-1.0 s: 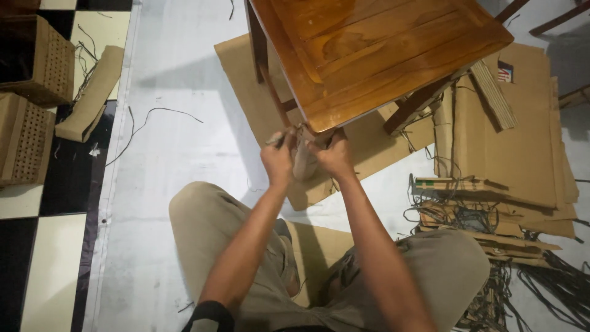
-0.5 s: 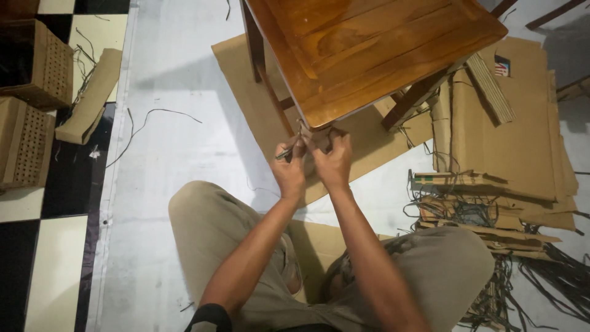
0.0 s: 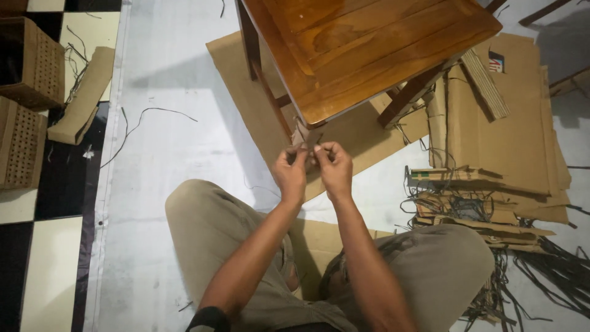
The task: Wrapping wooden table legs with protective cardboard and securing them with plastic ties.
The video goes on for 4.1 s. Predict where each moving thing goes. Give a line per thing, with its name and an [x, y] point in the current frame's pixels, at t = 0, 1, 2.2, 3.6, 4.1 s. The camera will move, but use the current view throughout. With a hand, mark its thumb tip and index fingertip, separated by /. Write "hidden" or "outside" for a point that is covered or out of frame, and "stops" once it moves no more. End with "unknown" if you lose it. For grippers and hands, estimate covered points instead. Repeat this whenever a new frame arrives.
left hand: [304, 147]/[304, 150] [304, 156]/[299, 150] [297, 142]/[300, 147] [292, 135]/[300, 138] [303, 140]/[306, 143]
right hand: [318, 146]/[316, 149] [312, 148]/[312, 146] [306, 151]/[307, 152] [312, 149]/[312, 143] [314, 147]/[320, 146]

